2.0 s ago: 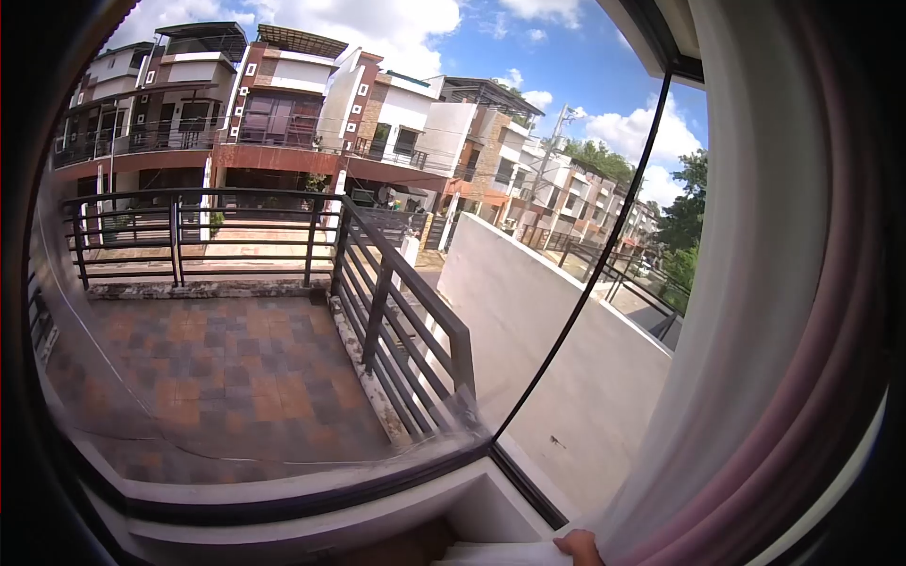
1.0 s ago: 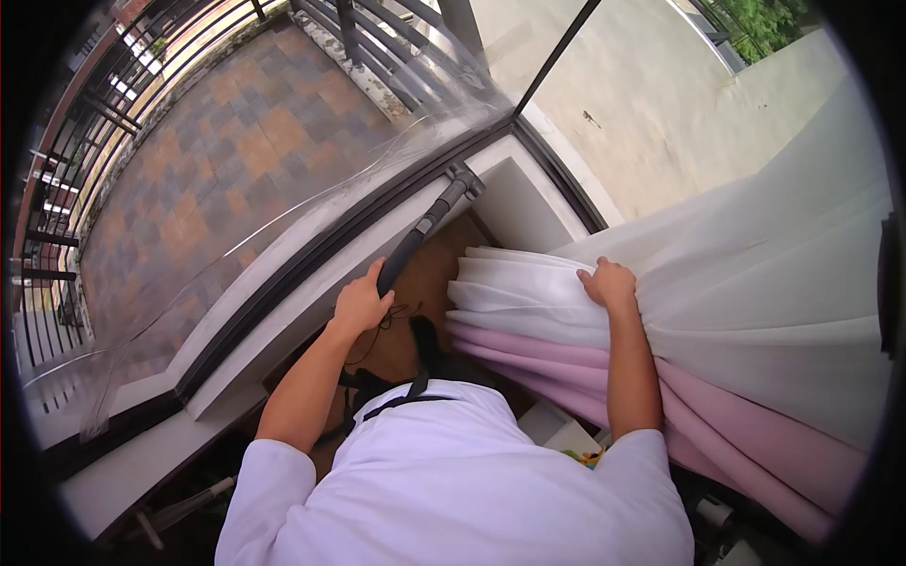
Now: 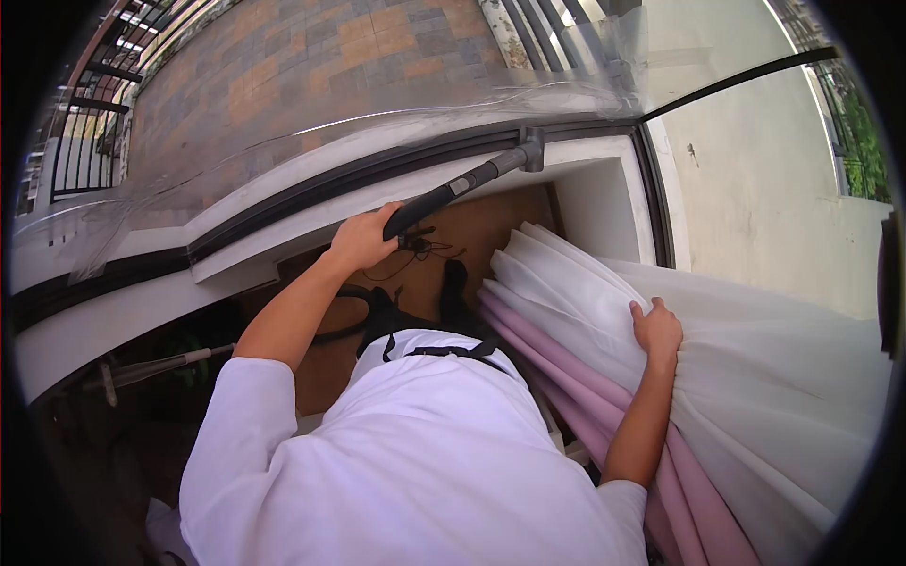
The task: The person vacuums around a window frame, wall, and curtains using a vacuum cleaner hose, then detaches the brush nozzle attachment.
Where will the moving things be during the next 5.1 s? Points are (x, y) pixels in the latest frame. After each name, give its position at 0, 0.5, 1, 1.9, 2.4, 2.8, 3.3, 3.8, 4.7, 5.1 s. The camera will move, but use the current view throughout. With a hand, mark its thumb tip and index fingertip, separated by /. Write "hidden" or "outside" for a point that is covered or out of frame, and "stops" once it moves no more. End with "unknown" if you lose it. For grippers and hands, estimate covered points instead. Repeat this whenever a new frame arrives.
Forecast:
black vacuum hose with handle: (429, 204) (262, 290) (203, 352) (185, 371) (190, 378) (188, 391) (199, 376) (211, 396) (206, 361) (206, 372)
black brush nozzle attachment: (521, 154) (320, 216) (218, 268) (165, 308) (165, 319) (161, 341) (166, 329) (173, 338) (172, 302) (172, 316)
white sheer curtain: (708, 361) (694, 356) (646, 356) (529, 319) hidden hidden hidden hidden (551, 292) (540, 284)
left hand: (393, 240)/(397, 206) (246, 339)/(240, 319) (209, 387)/(201, 370) (201, 397)/(198, 390) (209, 402)/(206, 395) (206, 410)/(204, 404) (219, 395)/(216, 392) (230, 415)/(227, 411) (230, 387)/(222, 384) (228, 395)/(220, 392)
right hand: (633, 304)/(655, 305) (621, 309)/(647, 309) (592, 324)/(622, 319) (571, 320)/(604, 319) (430, 228)/(462, 217) (326, 182)/(351, 165) (350, 171)/(376, 154) (425, 196)/(454, 181) (570, 284)/(603, 279) (570, 280)/(602, 275)

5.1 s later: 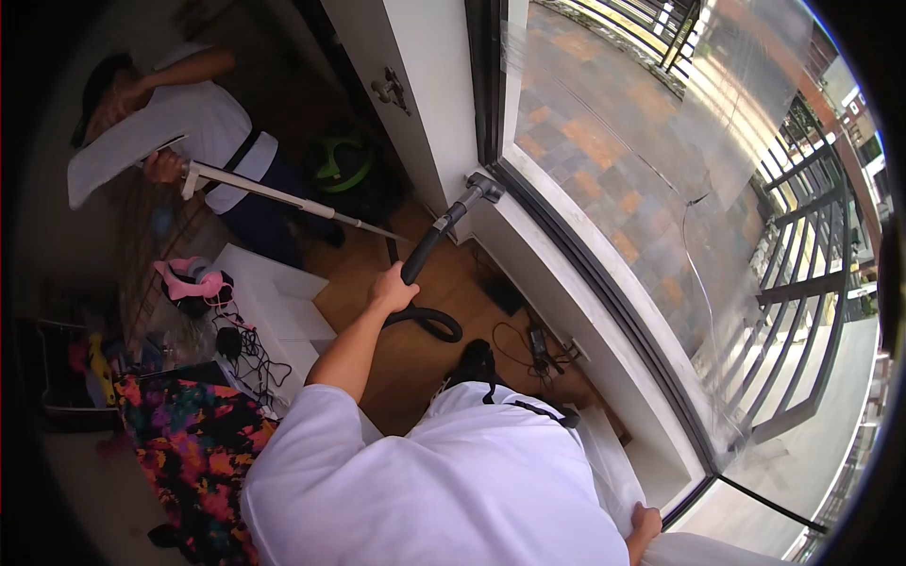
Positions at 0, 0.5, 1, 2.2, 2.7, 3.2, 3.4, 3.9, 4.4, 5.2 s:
black vacuum hose with handle: (425, 248) (425, 244) (419, 232) (635, 508) (603, 391) (444, 216) (447, 195) (453, 185) (460, 180) (560, 286)
black brush nozzle attachment: (477, 191) (480, 189) (479, 177) (683, 554) outside (676, 546) (677, 538) stops
white sheer curtain: (623, 488) (621, 490) (619, 491) outside outside (619, 514) (619, 510) (614, 509) (612, 519) outside
left hand: (415, 285)/(405, 268) (412, 281)/(402, 262) (404, 267)/(396, 251) (625, 483)/(638, 484) (569, 388)/(574, 376) (431, 251)/(419, 240) (436, 225)/(425, 216) (444, 216)/(432, 204) (444, 208)/(438, 194) (527, 305)/(523, 285)
right hand: (639, 503)/(647, 515) (636, 507)/(643, 519) (634, 505)/(642, 518) (676, 534)/(665, 537) (664, 554)/(652, 558) (667, 527)/(654, 540) (667, 521)/(654, 534) stops

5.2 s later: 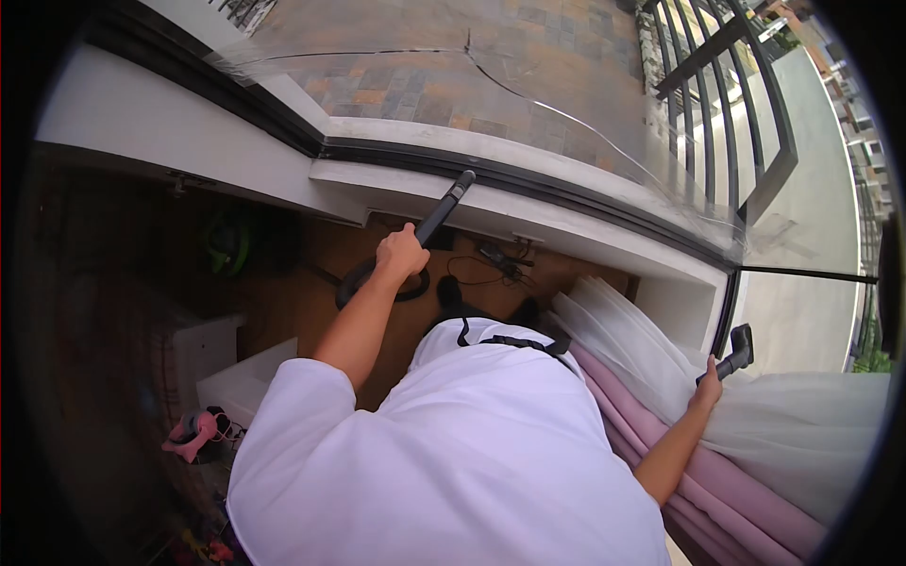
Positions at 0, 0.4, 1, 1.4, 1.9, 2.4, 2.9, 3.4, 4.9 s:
black vacuum hose with handle: (440, 211) (566, 225) (702, 262) (712, 271) (711, 258) (710, 261) (681, 326) (667, 356) (566, 259)
black brush nozzle attachment: (736, 357) (741, 356) (732, 362) (717, 376) (708, 380) (713, 380) (718, 378) (731, 386) (729, 392)
white sheer curtain: (722, 403) (730, 415) (732, 435) (725, 431) (716, 431) (722, 434) (724, 423) (729, 440) (673, 356)
left hand: (421, 251)/(407, 235) (538, 255)/(529, 232) (681, 268)/(679, 257) (694, 276)/(693, 266) (694, 262)/(693, 252) (694, 265)/(694, 254) (663, 324)/(663, 315) (644, 345)/(651, 326) (566, 267)/(552, 257)
right hand: (712, 354)/(708, 364) (716, 360)/(710, 369) (711, 364)/(709, 376) (700, 375)/(701, 384) (691, 380)/(693, 389) (695, 379)/(696, 388) (697, 379)/(694, 387) (720, 380)/(707, 380) (716, 393)/(709, 393)

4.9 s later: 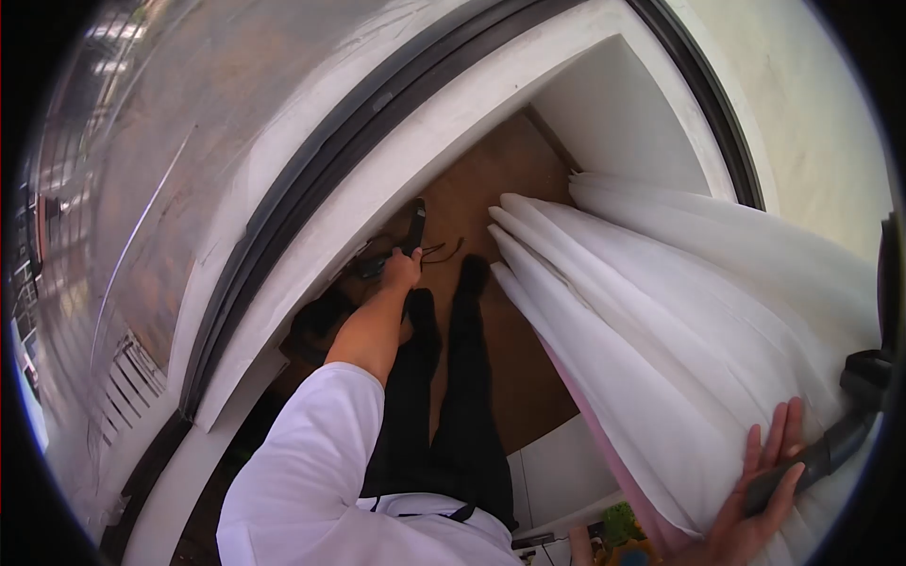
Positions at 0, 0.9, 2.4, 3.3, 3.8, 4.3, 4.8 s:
black vacuum hose with handle: (413, 233) (523, 143) (546, 257) (528, 292) (517, 202) (522, 207) (506, 309)
black brush nozzle attachment: (847, 427) hidden hidden (850, 346) (827, 359) (777, 335) (771, 326)
white sheer curtain: (687, 340) (675, 343) (698, 385) (702, 374) (692, 368) (677, 372) (691, 398)
left hand: (420, 249)/(398, 253) (526, 159)/(504, 157) (539, 269)/(528, 260) (519, 304)/(507, 292) (501, 211)/(488, 213) (506, 213)/(489, 211) (458, 325)/(450, 305)
right hand: (806, 466)/(803, 415) (798, 441)/(802, 426) (780, 517)/(807, 438) (811, 340)/(813, 342) (784, 384)/(791, 393) (762, 389)/(771, 390) (761, 382)/(772, 384)

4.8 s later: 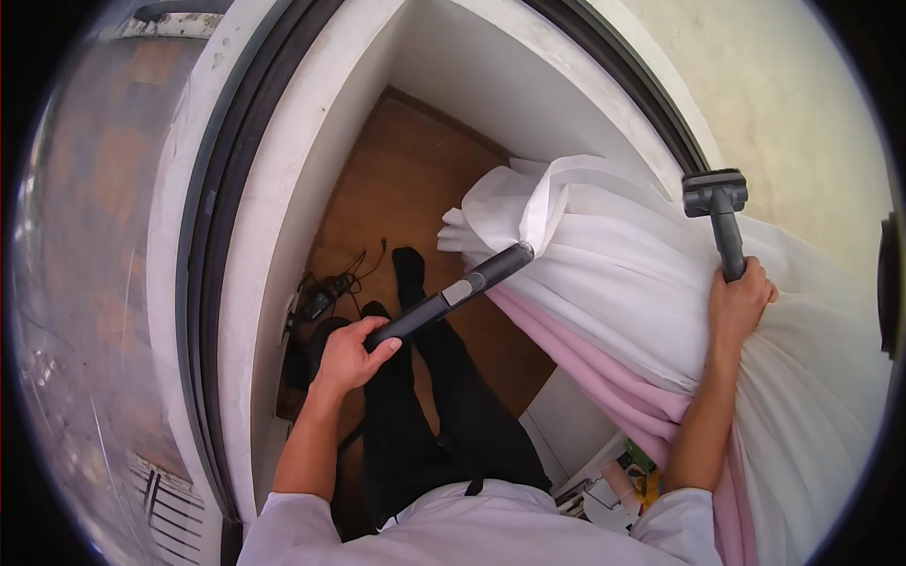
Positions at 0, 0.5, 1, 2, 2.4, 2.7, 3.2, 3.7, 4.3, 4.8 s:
black vacuum hose with handle: (442, 303) (545, 470) (323, 486) outside outside outside outside outside outside outside
black brush nozzle attachment: (719, 209) (734, 260) (700, 251) (502, 303) (296, 507) outside hidden hidden hidden outside
white sheer curtain: (665, 304) (765, 423) (702, 382) hidden hidden hidden hidden hidden hidden hidden
left hand: (402, 341)/(389, 323) (500, 507)/(474, 469) (330, 532)/(314, 514) outside outside outside outside outside outside outside
right hand: (730, 268)/(743, 266) (681, 338)/(679, 334) (684, 312)/(700, 305) (471, 352)/(480, 341) (292, 508)/(311, 500) outside unknown

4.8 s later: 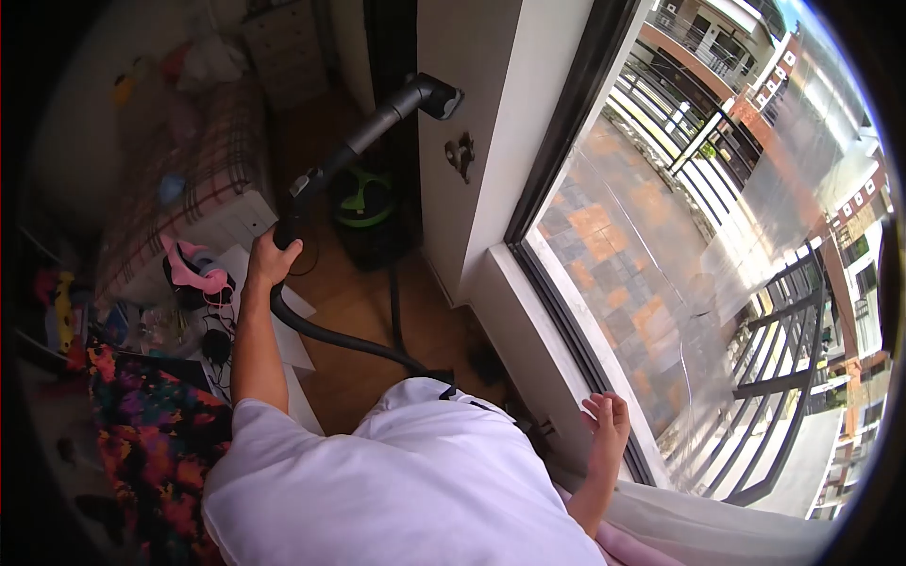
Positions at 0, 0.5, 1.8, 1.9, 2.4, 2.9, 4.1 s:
black vacuum hose with handle: (300, 195) (314, 209) (332, 197) (324, 190) (342, 206) (415, 190) (444, 211)
black brush nozzle attachment: (419, 98) (428, 105) (473, 167) (463, 148) (481, 181) (569, 113) (629, 335)
left hand: (300, 241)/(294, 235) (317, 247)/(307, 234) (310, 209)/(306, 190) (307, 203)/(302, 184) (323, 207)/(320, 189) (374, 199)/(379, 188) (443, 245)/(423, 231)
right hand: (608, 398)/(604, 393) (595, 398)/(590, 395) (579, 375)/(577, 373) (574, 364)/(572, 364) (505, 261)/(502, 266) (572, 111)/(581, 103) (615, 322)/(615, 329)

